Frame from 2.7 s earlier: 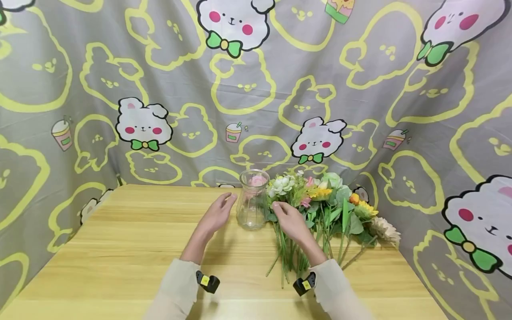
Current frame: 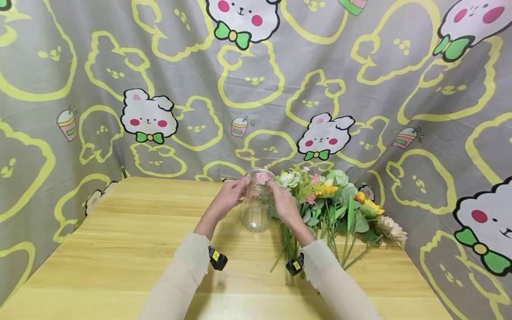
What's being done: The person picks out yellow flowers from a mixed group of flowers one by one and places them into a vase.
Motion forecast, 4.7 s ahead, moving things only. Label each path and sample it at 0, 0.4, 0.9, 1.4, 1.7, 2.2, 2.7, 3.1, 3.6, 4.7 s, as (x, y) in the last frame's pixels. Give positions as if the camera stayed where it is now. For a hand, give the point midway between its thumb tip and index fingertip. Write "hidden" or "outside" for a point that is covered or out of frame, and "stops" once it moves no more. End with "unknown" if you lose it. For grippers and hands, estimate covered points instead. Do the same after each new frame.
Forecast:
clear glass vase: (258, 204) (256, 209) (256, 215) stops
left hand: (250, 182) (247, 185) (246, 191) (247, 196) (245, 191) stops
right hand: (271, 183) (269, 189) (269, 192) (271, 193) (270, 194) (270, 194) (270, 195) (286, 194) (319, 202) (329, 214)

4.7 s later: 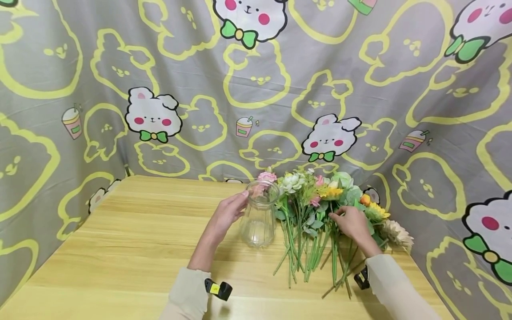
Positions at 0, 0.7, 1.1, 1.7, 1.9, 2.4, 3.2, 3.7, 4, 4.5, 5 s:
yellow sunflower with bare stem: (330, 193) (330, 192) (331, 183) (337, 171) (339, 165) (318, 161) (322, 130) (336, 102) (339, 87) (319, 81) (295, 110)
right hand: (334, 217) (334, 220) (337, 209) (342, 198) (342, 192) (322, 190) (310, 163) (313, 136) (312, 123) (295, 119) (280, 145)

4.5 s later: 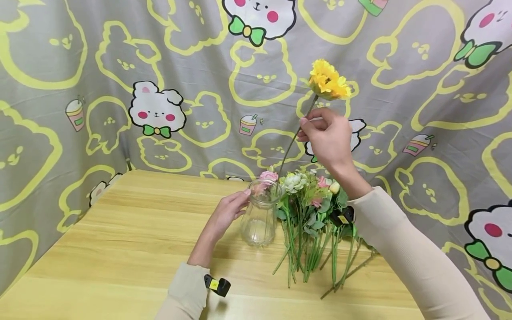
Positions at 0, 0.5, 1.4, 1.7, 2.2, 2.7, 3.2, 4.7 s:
yellow sunflower with bare stem: (329, 81) (303, 110) (279, 146) (278, 151) (273, 150) (268, 147) (248, 146) (248, 146)
right hand: (302, 119) (285, 145) (269, 175) (269, 179) (266, 178) (266, 177) (271, 174) (323, 168)

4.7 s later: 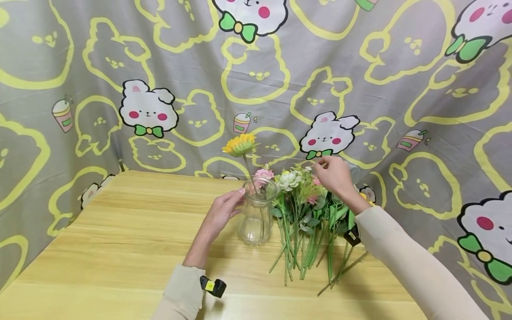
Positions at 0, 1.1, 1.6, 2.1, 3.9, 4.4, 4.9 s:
yellow-orange tulip: (360, 199) (360, 199) (360, 199) (362, 205) (377, 177) (360, 163) (349, 158)
right hand: (317, 165) (353, 214) (355, 226) (355, 229) (366, 209) (353, 197) (344, 193)

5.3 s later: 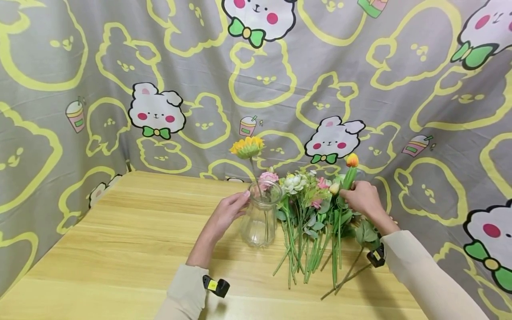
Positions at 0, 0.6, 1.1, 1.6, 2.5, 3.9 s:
yellow-orange tulip: (352, 161) (351, 161) (348, 161) (342, 153) (338, 92) (327, 114)
right hand: (346, 196) (345, 195) (342, 196) (336, 189) (314, 140) (301, 155)

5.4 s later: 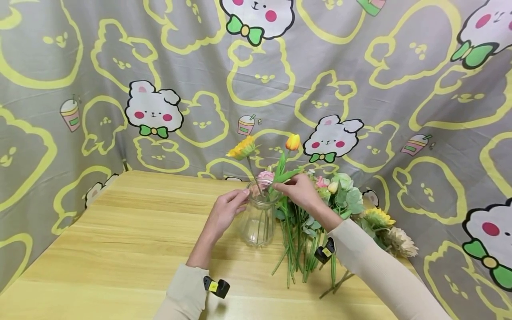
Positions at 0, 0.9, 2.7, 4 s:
right hand: (276, 189) (279, 185) (367, 210) (371, 243)

